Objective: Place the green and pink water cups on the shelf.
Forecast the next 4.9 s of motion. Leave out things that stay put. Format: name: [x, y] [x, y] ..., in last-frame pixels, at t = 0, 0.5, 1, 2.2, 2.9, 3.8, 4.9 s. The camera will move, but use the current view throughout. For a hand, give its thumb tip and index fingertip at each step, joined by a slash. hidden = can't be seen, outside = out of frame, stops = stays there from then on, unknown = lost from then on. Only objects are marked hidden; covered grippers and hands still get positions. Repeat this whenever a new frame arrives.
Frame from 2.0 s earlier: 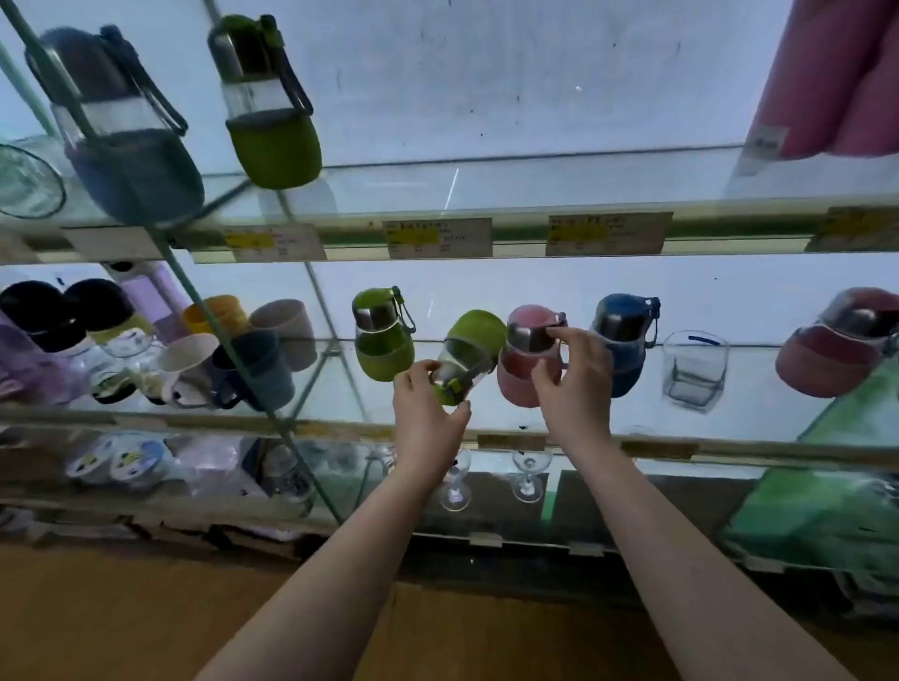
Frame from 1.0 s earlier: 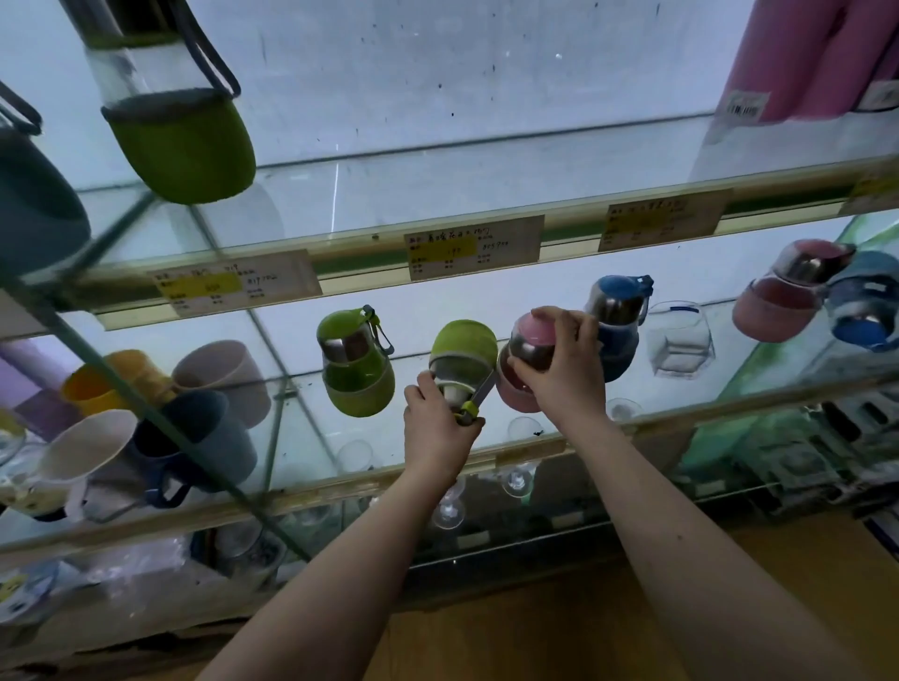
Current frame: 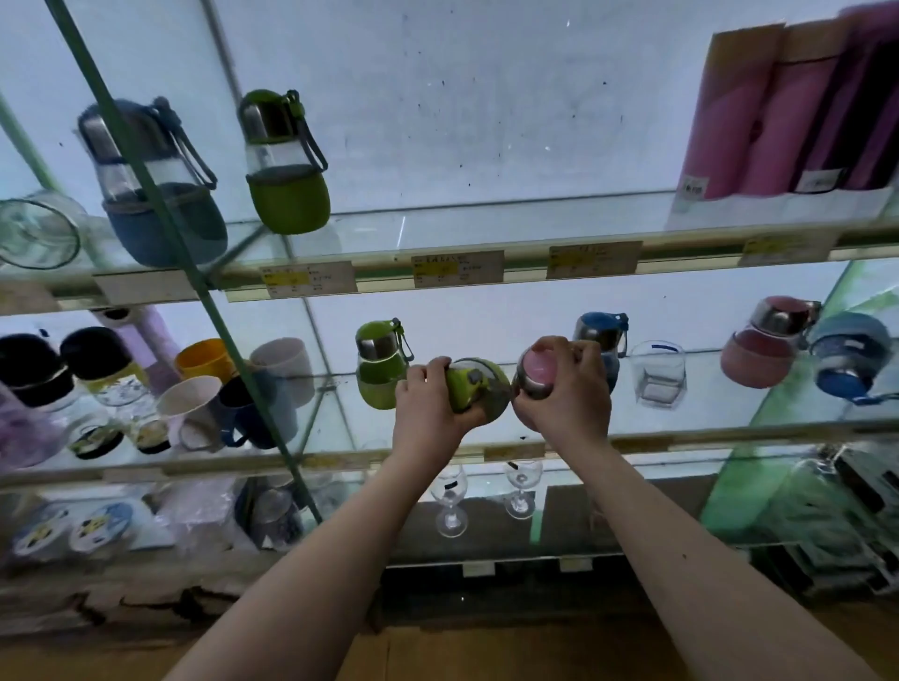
green-sleeved glass water cup: [473, 388] [503, 388] [484, 307] [370, 145] [379, 172] [368, 175] [378, 182]
pink-sleeved glass water cup: [539, 382] [589, 385] [605, 306] [465, 125] [456, 149] [438, 157] [440, 159]
left hand: [481, 402]/[445, 355] [524, 383]/[474, 322] [527, 232]/[439, 186] [393, 47]/[352, 36] [386, 91]/[369, 69] [371, 108]/[362, 75] [368, 115]/[361, 75]
right hand: [517, 391]/[538, 342] [562, 384]/[584, 321] [569, 275]/[623, 176] [430, 80]/[465, 10] [420, 104]/[454, 52] [398, 114]/[436, 71] [418, 136]/[450, 69]

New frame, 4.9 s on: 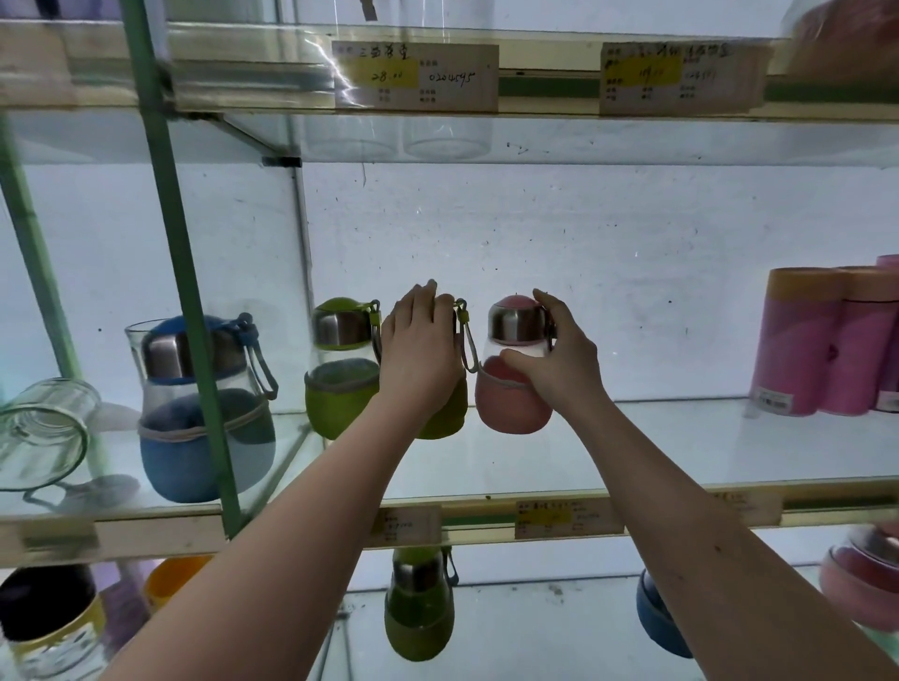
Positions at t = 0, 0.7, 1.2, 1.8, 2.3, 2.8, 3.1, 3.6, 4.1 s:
green-sleeved glass water cup: [444, 382] [428, 365] stops
green-sleeved glass water cup: [419, 604] [419, 604] [419, 604] [419, 604] [419, 604] [421, 586] [422, 588] [452, 621] [559, 652]
left hand: [450, 326]/[443, 289] [524, 375]/[496, 340] [665, 588]/[598, 531] outside/[496, 641] [438, 666]/[390, 620] [449, 616]/[388, 558] [442, 587]/[375, 541] [467, 629]/[421, 588] [574, 668]/[523, 611]
right hand: [502, 349]/[534, 289] [573, 379]/[596, 324] [702, 570]/[706, 488] [613, 666]/[617, 589] [504, 655]/[521, 607] [489, 650]/[512, 620] [506, 642]/[527, 612] [534, 649]/[551, 622] [628, 640]/[638, 609]

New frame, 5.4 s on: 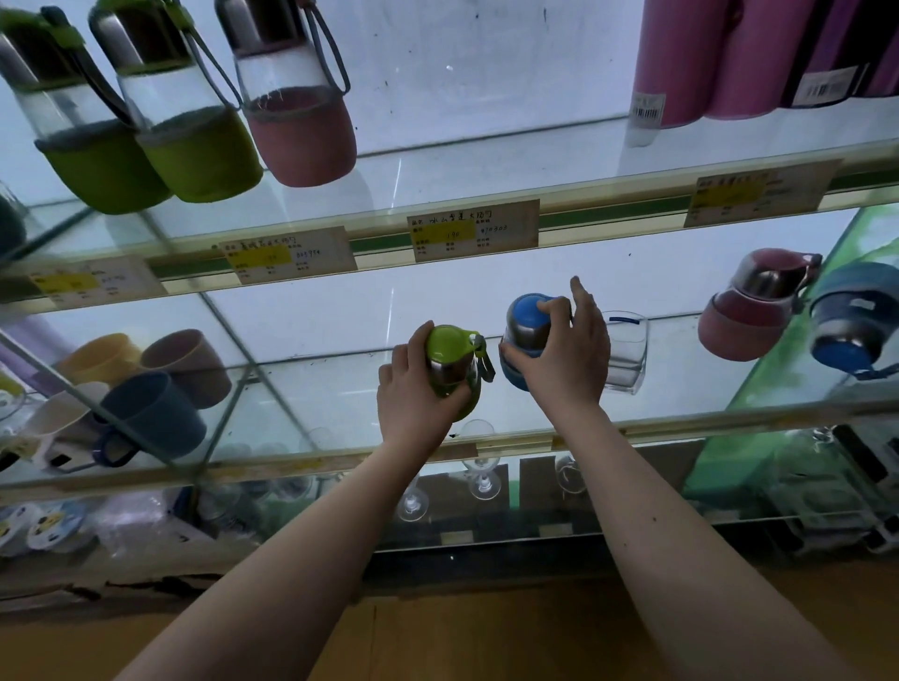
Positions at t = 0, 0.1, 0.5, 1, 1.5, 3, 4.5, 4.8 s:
green-sleeved glass water cup: [452, 369] [452, 373] [452, 377] [440, 376] [359, 389] [77, 87] [104, 139] [108, 140]
blue-sleeved glass water cup: [528, 341] [525, 344] [528, 354] [525, 361] [465, 380] [199, 68] [200, 63] [177, 106]
left hand: [468, 381]/[429, 323] [475, 379]/[429, 328] [480, 384]/[438, 342] [473, 393]/[419, 342] [371, 399]/[276, 315] outside outside [100, 103]/outside
right hand: [505, 342]/[542, 304] [502, 344]/[539, 310] [506, 363]/[543, 309] [493, 368]/[538, 302] [406, 354]/[449, 290] outside outside outside

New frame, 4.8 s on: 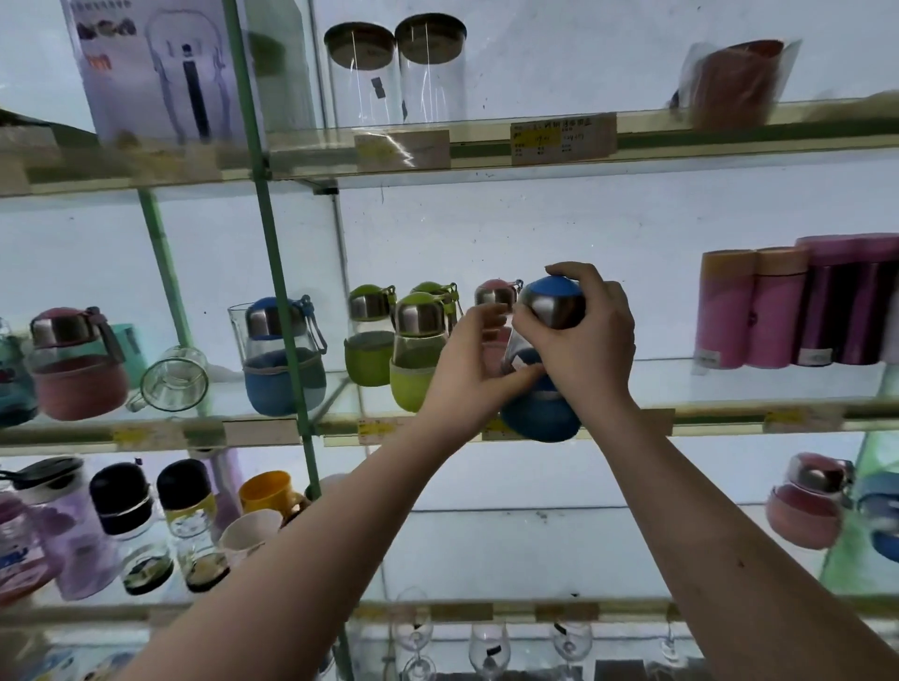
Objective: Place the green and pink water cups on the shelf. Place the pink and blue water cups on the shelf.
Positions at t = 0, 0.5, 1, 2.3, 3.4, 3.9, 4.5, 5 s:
blue-sleeved glass water cup: [545, 361] [573, 350] [623, 321] [662, 326] stops
left hand: [540, 363]/[507, 307] [587, 346]/[548, 311] [632, 314]/[604, 293] [677, 315]/[645, 307] [696, 316]/[652, 292] [748, 377]/[743, 372] [897, 478]/[891, 486] outside
right hand: [519, 304]/[547, 269] [551, 295]/[583, 259] [607, 277]/[640, 242] [695, 303]/[690, 286] [731, 317]/[729, 290] [799, 397]/[793, 368] outside outside

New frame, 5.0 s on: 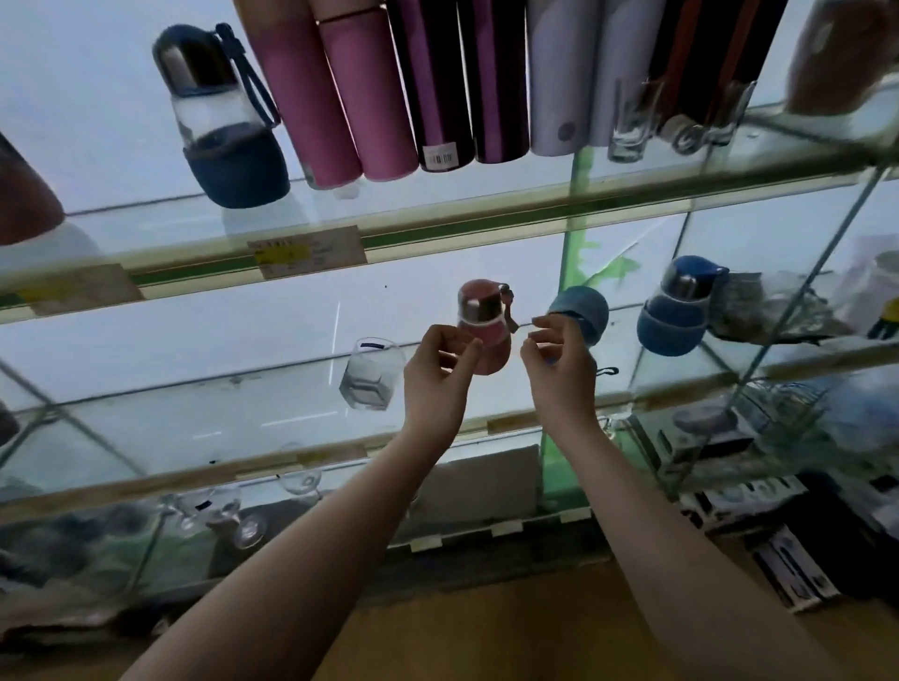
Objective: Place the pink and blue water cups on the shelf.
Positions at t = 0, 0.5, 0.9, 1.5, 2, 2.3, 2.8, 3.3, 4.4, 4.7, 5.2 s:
pink-sleeved glass water cup: [483, 327] [483, 327] [486, 324] [478, 332] [480, 334] [489, 340] [504, 351] [465, 374] outside outside outside
blue-sleeved glass water cup: [576, 323] [576, 323] [568, 328] [566, 329] [564, 330] [565, 336] [569, 348] [535, 361] [172, 348] [78, 251] [91, 141]
left hand: [478, 339]/[470, 349] [497, 337]/[438, 296] [504, 321]/[465, 276] [503, 340]/[463, 306] [509, 342]/[468, 309] [510, 354]/[477, 315] [528, 361]/[489, 316] [497, 364]/[441, 325] outside outside outside
right hand: [528, 338]/[532, 321] [549, 346]/[555, 337] [537, 355]/[551, 333] [530, 366]/[552, 338] [531, 374]/[545, 332] [543, 358]/[565, 316] [550, 368]/[584, 326] [505, 352]/[540, 308] outside/[58, 261] outside outside

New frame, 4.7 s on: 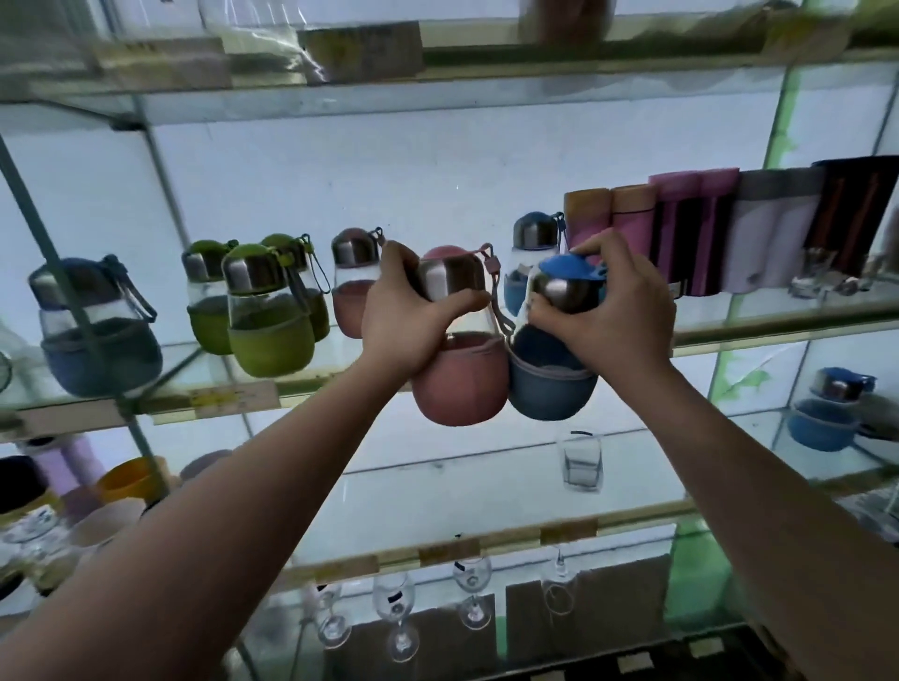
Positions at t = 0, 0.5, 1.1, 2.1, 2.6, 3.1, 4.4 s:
blue-sleeved glass water cup: [531, 261] [531, 261] [531, 261] [531, 261] [531, 261] [539, 272] [552, 274]
pink-sleeved glass water cup: [458, 338] [451, 267] [442, 279] [439, 273] [433, 266] stops
blue-sleeved glass water cup: [556, 340] [548, 271] [524, 270] [489, 271] [492, 278] [494, 279] [500, 275]
left hand: [486, 295]/[422, 274] [481, 231]/[420, 201] [460, 248]/[424, 221] [476, 236]/[453, 200] [511, 278]/[487, 213] [507, 281]/[488, 216] [513, 272]/[489, 215]
right hand: [529, 295]/[571, 260] [526, 227]/[563, 195] [497, 238]/[514, 207] [465, 235]/[480, 209] [504, 212]/[501, 200] [519, 252]/[507, 213] [540, 248]/[520, 223]

